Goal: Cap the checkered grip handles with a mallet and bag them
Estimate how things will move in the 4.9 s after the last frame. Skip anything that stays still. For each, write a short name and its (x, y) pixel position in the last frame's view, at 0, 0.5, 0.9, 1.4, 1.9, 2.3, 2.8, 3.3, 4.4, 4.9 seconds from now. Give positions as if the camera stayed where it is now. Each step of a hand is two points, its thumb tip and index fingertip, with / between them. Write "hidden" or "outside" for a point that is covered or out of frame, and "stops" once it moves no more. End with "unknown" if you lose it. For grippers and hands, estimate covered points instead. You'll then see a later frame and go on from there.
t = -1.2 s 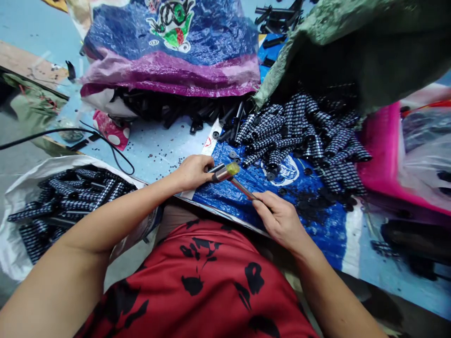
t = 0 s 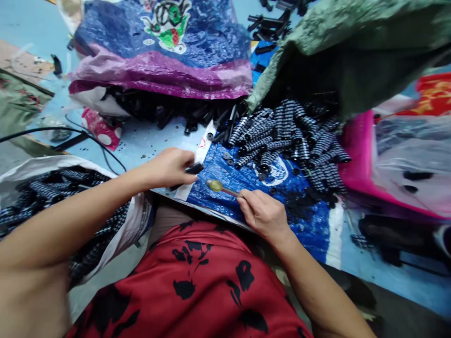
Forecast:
small yellow-faced mallet: (235, 193) (260, 192) (260, 192) (260, 192) (260, 192) (260, 192) (260, 192) (260, 192) (242, 191) (251, 195)
checkered grip handle: hidden hidden hidden (278, 188) (267, 194) (263, 192) (246, 192) (238, 195) (203, 179) (171, 186)
black plastic handle cap: hidden hidden hidden hidden (238, 173) (231, 181) (237, 184) hidden hidden hidden
left hand: (193, 178)/(184, 174) (174, 189)/(171, 186) (220, 131)/(215, 132) (208, 121)/(212, 117) (241, 161)/(231, 162) (249, 166)/(238, 171) (255, 193)/(241, 196) (249, 184)/(248, 183) (217, 183)/(207, 173) (174, 194)/(163, 188)
right hand: (240, 200)/(240, 195) (274, 162)/(271, 154) (287, 167)/(292, 158) (292, 177)/(272, 176) (285, 171)/(256, 173) (285, 174)/(260, 175) (234, 215)/(269, 178) (226, 209)/(257, 182) (241, 200)/(235, 190) (254, 202)/(254, 195)

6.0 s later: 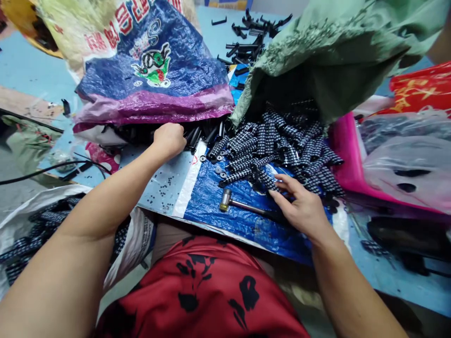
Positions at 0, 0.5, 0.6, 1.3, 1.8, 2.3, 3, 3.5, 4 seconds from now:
small yellow-faced mallet: (250, 208) (250, 208) (250, 208) (250, 208) (250, 208) (250, 208) (227, 198) (235, 214) (242, 207)
checkered grip handle: (268, 182) (248, 206) (243, 207) (241, 201) (229, 213) (221, 211) (202, 189) (179, 202) hidden
black plastic handle cap: hidden (175, 178) (182, 182) (230, 200) hidden hidden hidden hidden hidden
left hand: (179, 140)/(178, 139) (170, 176)/(171, 173) (177, 181)/(176, 177) (247, 210)/(238, 205) (227, 195)/(228, 206) (226, 199)/(222, 196) (209, 200)/(199, 192) (181, 213)/(174, 205) (141, 213)/(136, 210)
right hand: (271, 192)/(274, 175) (257, 191)/(238, 196) (253, 191)/(235, 196) (252, 199)/(237, 183) (222, 229)/(245, 199) (220, 229)/(242, 195) (230, 209)/(225, 201) (240, 220)/(238, 212) (235, 187)/(234, 179)

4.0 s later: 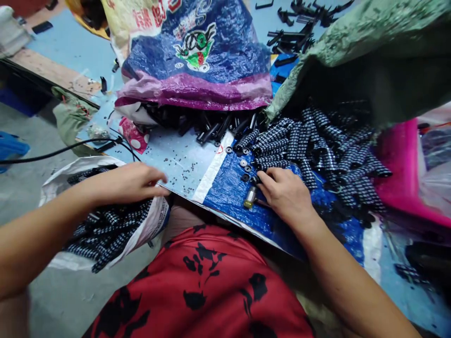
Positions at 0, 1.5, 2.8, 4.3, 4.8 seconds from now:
small yellow-faced mallet: (264, 203) (264, 203) (276, 197) stops
checkered grip handle: hidden (259, 195) (227, 179) hidden hidden
left hand: (168, 189)/(162, 186) (268, 195)/(255, 197) (228, 188)/(224, 178) unknown
right hand: (259, 182)/(259, 173) (247, 218)/(283, 183) (282, 207)/(282, 199) (305, 184)/(313, 179) (327, 197)/(329, 183)

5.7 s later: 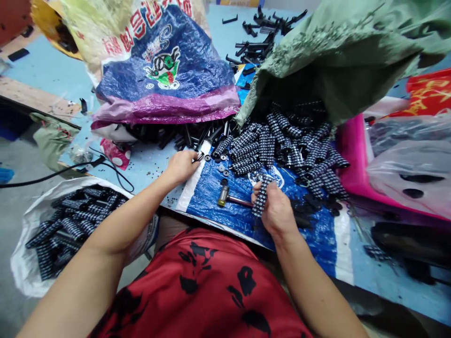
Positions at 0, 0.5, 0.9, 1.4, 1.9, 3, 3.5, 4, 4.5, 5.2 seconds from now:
small yellow-faced mallet: (245, 204) (245, 204) (245, 204) (245, 204) (245, 204) (248, 194) (213, 210) (238, 206) stops
checkered grip handle: (261, 198) (253, 199) (255, 206) (249, 198) (234, 203) (210, 188) (210, 186) (171, 199) hidden hidden
black plastic handle cap: (197, 159) (216, 178) (197, 179) (233, 189) (227, 194) hidden hidden hidden hidden hidden
left hand: (198, 164)/(196, 162) (221, 180)/(215, 181) (205, 187)/(201, 190) (241, 195)/(228, 189) (241, 206)/(234, 200) (211, 196)/(206, 187) (213, 196)/(204, 186) (172, 209)/(160, 203) unknown
right hand: (270, 181)/(257, 187) (260, 180)/(243, 183) (262, 187)/(246, 192) (261, 182)/(246, 181) (226, 227)/(250, 188) (257, 204)/(256, 198) (227, 215)/(226, 210) (250, 198)/(252, 189) (257, 171)/(255, 166) (275, 175)/(261, 178)

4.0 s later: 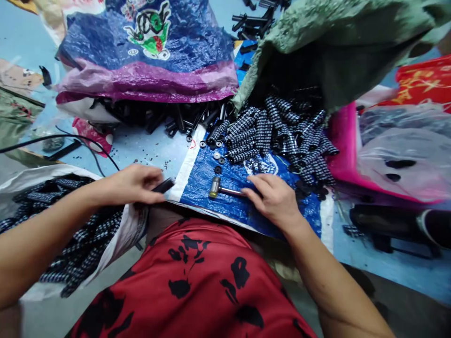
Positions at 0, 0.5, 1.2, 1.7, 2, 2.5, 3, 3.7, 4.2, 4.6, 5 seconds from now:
small yellow-faced mallet: (237, 193) (239, 192) (239, 192) (239, 192) (239, 192) (239, 192) (239, 192) (224, 182) (227, 191) (238, 189) (238, 189)
checkered grip handle: hidden hidden (259, 178) (246, 188) (239, 177) (228, 186) (208, 168) (192, 179) (167, 185) hidden hidden
black plastic handle cap: hidden hidden (189, 138) (216, 179) (228, 178) hidden hidden hidden hidden hidden hidden
right hand: (245, 186)/(247, 176) (252, 158)/(250, 153) (273, 161)/(257, 165) (263, 166)/(240, 170) (243, 188)/(244, 159) (217, 207)/(246, 175) (229, 201)/(242, 180) (233, 194)/(227, 184) (236, 196)/(237, 190) (263, 151)/(273, 142) (275, 163)/(283, 155)

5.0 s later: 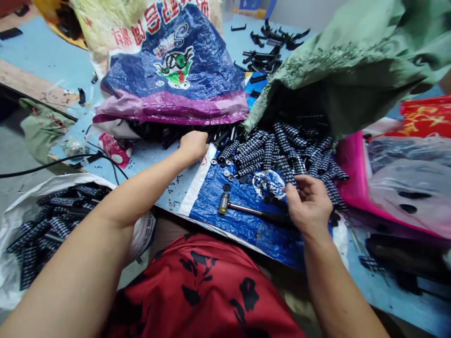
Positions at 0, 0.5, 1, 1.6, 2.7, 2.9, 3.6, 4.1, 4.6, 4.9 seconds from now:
small yellow-faced mallet: (250, 211) (250, 211) (250, 211) (250, 211) (235, 194) (245, 208) (252, 209) stops
checkered grip handle: (288, 174) (255, 205) (253, 200) (240, 208) (212, 188) (208, 194) hidden hidden hidden hidden
black plastic handle cap: hidden (221, 165) (245, 194) hidden hidden hidden hidden hidden hidden hidden
checkered grip handle: hidden hidden hidden hidden hidden hidden hidden hidden (266, 199) (248, 207)
black plastic handle cap: hidden hidden hidden hidden hidden hidden hidden hidden (192, 145) (228, 198)
left hand: (207, 145)/(205, 144) (226, 171)/(218, 163) (262, 206)/(252, 199) (241, 195)/(240, 201) (218, 198)/(211, 190) (216, 199)/(211, 189) unknown
right hand: (287, 185)/(295, 177) (266, 180)/(247, 187) (267, 190)/(247, 181) (228, 227)/(252, 198) (241, 200)/(241, 198) (243, 214)/(238, 202) (272, 177)/(273, 175) (278, 172)/(287, 161) (286, 180)/(260, 185) (257, 188)/(239, 192)

